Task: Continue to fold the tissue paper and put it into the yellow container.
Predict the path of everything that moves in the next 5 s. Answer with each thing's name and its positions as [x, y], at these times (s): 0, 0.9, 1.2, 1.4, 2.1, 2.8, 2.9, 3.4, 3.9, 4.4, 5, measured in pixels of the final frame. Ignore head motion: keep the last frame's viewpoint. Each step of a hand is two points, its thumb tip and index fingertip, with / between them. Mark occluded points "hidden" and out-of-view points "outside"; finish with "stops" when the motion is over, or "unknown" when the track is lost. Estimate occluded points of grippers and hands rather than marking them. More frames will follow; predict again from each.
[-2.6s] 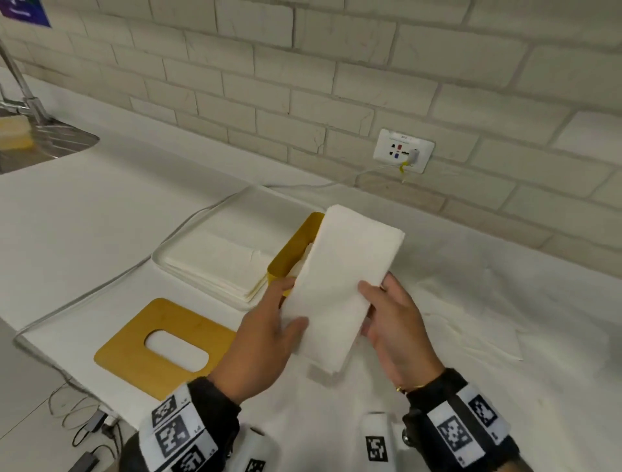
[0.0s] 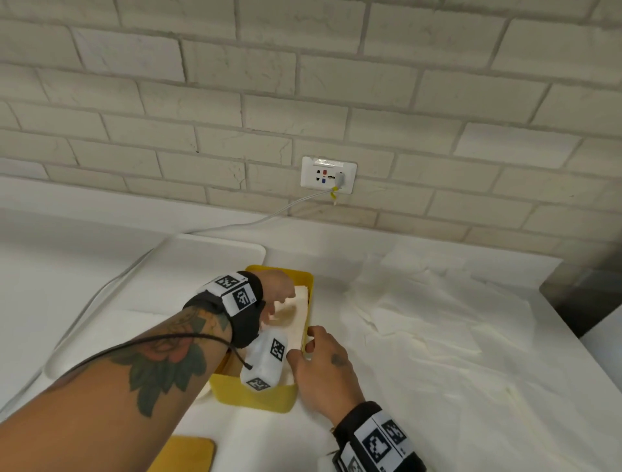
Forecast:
folded white tissue stack: [290, 316] [281, 340] stops
folded white tissue stack: hidden hidden hidden [391, 306] [470, 429] [391, 457] [376, 451] outside [379, 469] [358, 464] [357, 465]
white tissue sheet: hidden hidden hidden hidden hidden hidden hidden [423, 434] [507, 431] [443, 452] [439, 443]
left hand: [289, 295]/[282, 304] [341, 301]/[338, 302] [351, 382]/[368, 382] [385, 400]/[397, 395] [468, 414]/[459, 393] [390, 432]/[390, 411] [370, 433]/[372, 411] [349, 454]/[345, 428] [364, 435]/[368, 423] [348, 429]/[350, 419] [347, 431]/[351, 423]
right hand: [292, 343]/[299, 331] [392, 312]/[393, 310] [407, 327]/[393, 313] [414, 312]/[402, 300] [481, 432]/[476, 399] outside/[430, 465] [445, 460]/[445, 455] [449, 398]/[455, 403] [541, 404]/[512, 349] [464, 424]/[466, 417] [462, 413]/[461, 418]

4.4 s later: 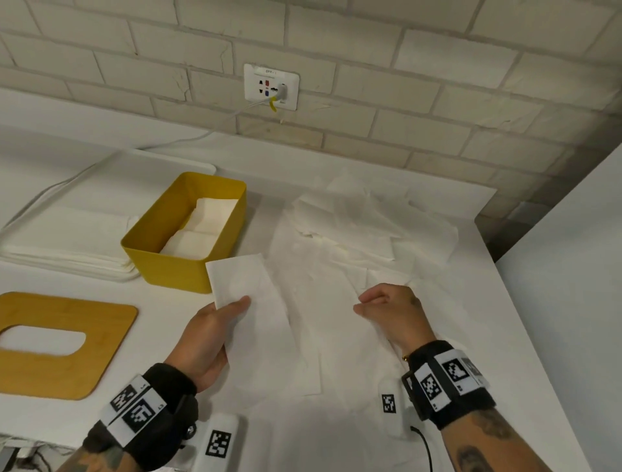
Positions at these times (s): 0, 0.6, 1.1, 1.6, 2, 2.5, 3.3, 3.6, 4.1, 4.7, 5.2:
folded white tissue stack: [255, 324] [252, 324] [281, 315] [285, 324] [271, 316] [250, 315] [263, 304] [276, 285] [295, 321] [304, 329] [285, 315]
white tissue sheet: [335, 326] [336, 321] [323, 271] [286, 319] hidden hidden hidden hidden hidden hidden hidden
white tissue sheet: hidden hidden hidden hidden hidden hidden [361, 237] [321, 278] [306, 316] [306, 328] [309, 260]
left hand: [248, 297]/[254, 294] [246, 298]/[254, 296] [271, 280]/[282, 271] [234, 266]/[287, 277] [251, 275]/[270, 275] [229, 277]/[240, 271] [243, 264]/[252, 259] [273, 254]/[292, 254] [296, 288]/[306, 280] [296, 290]/[313, 290] [271, 264]/[295, 257]
right hand: [357, 306]/[360, 302] [359, 299]/[357, 303] [350, 240]/[354, 207] [308, 286]/[301, 266] [277, 314]/[307, 260] [335, 317]/[329, 292] [389, 206]/[391, 202] [349, 221]/[342, 213] [325, 253]/[319, 229] [309, 300]/[291, 285] [322, 249]/[327, 247]

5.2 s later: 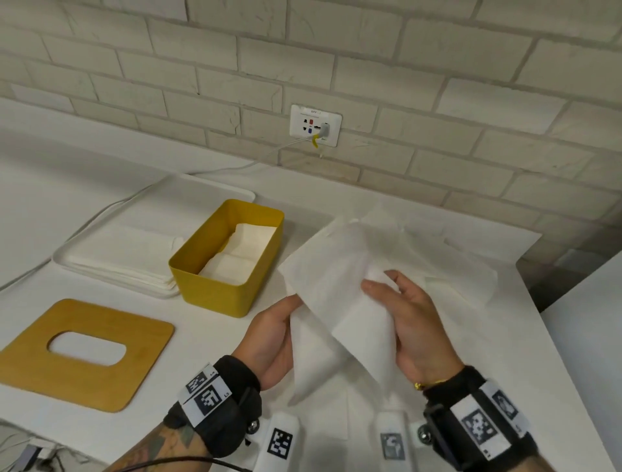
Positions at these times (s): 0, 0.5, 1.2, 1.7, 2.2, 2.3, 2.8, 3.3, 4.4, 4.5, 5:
folded white tissue stack: [316, 350] [324, 329] [308, 309] [308, 327] [324, 318] [325, 318] [324, 326] [313, 346] [325, 348] [337, 354] [346, 357]
white tissue sheet: [345, 297] [332, 329] hidden hidden hidden hidden hidden hidden hidden hidden hidden
white tissue sheet: hidden hidden hidden hidden hidden hidden hidden [406, 360] [371, 356] [356, 360] [347, 355]
left hand: [306, 296]/[330, 291] [278, 274]/[325, 279] [292, 259]/[310, 260] [302, 266]/[320, 276] [315, 319]/[316, 293] [312, 325]/[316, 297] [328, 304]/[325, 286] [305, 315]/[314, 307] [333, 303]/[352, 300] [339, 311]/[357, 299] [320, 300]/[350, 308]
right hand: [359, 287]/[364, 285] [348, 310]/[352, 309] [359, 335]/[371, 321] [316, 343]/[314, 319] [341, 310]/[330, 287] [339, 318]/[327, 294] [339, 330]/[328, 303] [456, 346]/[452, 361] [391, 295]/[387, 289] [380, 299]/[375, 295] [372, 307]/[366, 302]

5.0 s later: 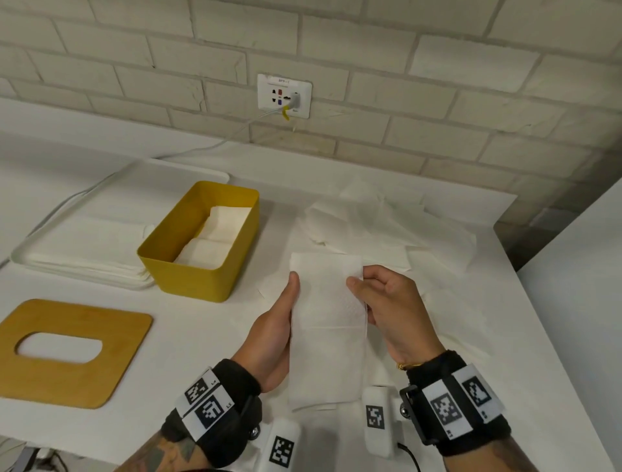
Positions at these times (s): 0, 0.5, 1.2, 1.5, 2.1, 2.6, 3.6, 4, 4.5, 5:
folded white tissue stack: [328, 331] [298, 316] [280, 322] [287, 323] [321, 324] [323, 329] [318, 328] [298, 309] [325, 328] [323, 319]
white tissue sheet: hidden hidden [363, 323] [379, 287] [323, 320] [324, 326] [332, 317] [349, 307] [329, 325] hidden
left hand: [298, 276]/[330, 283] [275, 269]/[293, 269] [255, 280]/[268, 278] [263, 280]/[276, 279] [275, 273]/[313, 277] [290, 281]/[320, 284] [280, 281]/[312, 282] [271, 272]/[301, 274] [287, 272]/[321, 273] [300, 275]/[324, 274]
right hand: [351, 280]/[346, 275] [330, 370]/[337, 352] [378, 305]/[385, 308] [400, 274]/[401, 259] [344, 304]/[345, 296] [354, 264]/[358, 258] [381, 262]/[385, 262] [373, 281]/[374, 255] [336, 272]/[329, 261] [326, 278]/[323, 265]

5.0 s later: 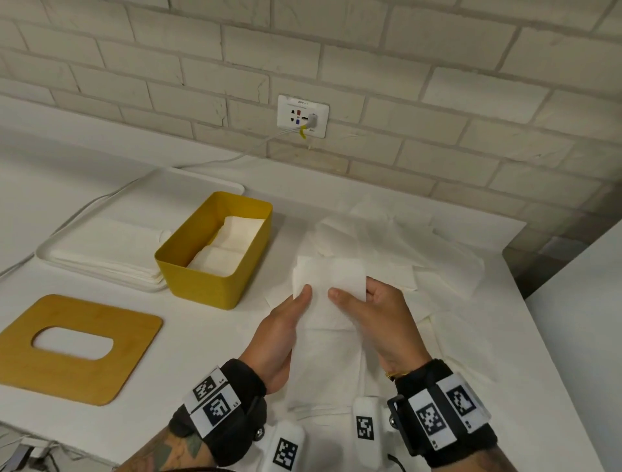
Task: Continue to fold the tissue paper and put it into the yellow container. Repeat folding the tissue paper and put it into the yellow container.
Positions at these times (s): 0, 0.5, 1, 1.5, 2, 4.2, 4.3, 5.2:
folded white tissue stack: [328, 333] [322, 308] [295, 304] [239, 291] [227, 290] hidden [233, 242] [221, 246]
left hand: [308, 287]/[331, 288] [301, 269]/[321, 266] [285, 276]/[294, 260] [229, 307]/[222, 280] [222, 309]/[219, 281] unknown
right hand: [333, 292]/[332, 279] [346, 319]/[356, 291] [304, 295]/[297, 281] [244, 303]/[232, 283] [234, 304]/[227, 287] [217, 289]/[215, 281] [217, 290]/[214, 281] [340, 322]/[314, 304]

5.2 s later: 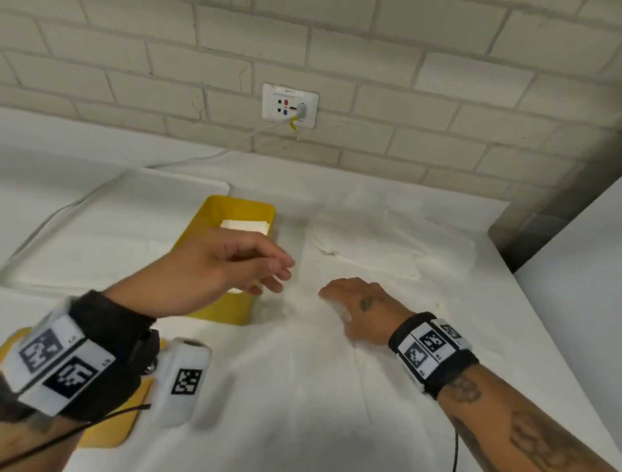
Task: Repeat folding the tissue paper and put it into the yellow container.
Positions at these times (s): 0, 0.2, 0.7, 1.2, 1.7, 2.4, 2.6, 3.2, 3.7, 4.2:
folded white tissue stack: [326, 350] [327, 350] [324, 299] [260, 330] [250, 333] [303, 320] [304, 343] [325, 334] [309, 322] [319, 335]
white tissue sheet: hidden hidden hidden [333, 368] [324, 359] [374, 277] [345, 332] [327, 334] hidden hidden
left hand: [276, 264]/[289, 265] [280, 309]/[293, 312] [299, 275]/[321, 270] [250, 298]/[268, 296] [240, 301]/[257, 298] [292, 288]/[305, 282] [306, 279]/[332, 284] [306, 285]/[330, 288] [290, 277]/[306, 271] [300, 290]/[318, 287]
right hand: [355, 320]/[326, 304] [341, 296]/[327, 306] [336, 283]/[329, 270] [330, 349]/[338, 347] [323, 339]/[341, 328] [396, 275]/[397, 241] [358, 301]/[354, 278] [345, 305]/[343, 281] [366, 357]/[366, 333] [467, 329]/[440, 313]

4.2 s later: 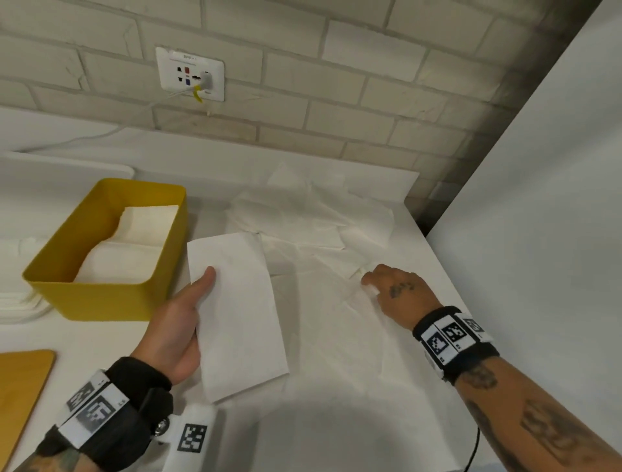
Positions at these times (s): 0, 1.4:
folded white tissue stack: [238, 314] [250, 308]
white tissue sheet: [384, 302] [251, 300]
left hand: [213, 270]/[234, 266] [204, 262]/[251, 267]
right hand: [385, 288]/[362, 278] [281, 287]/[282, 286]

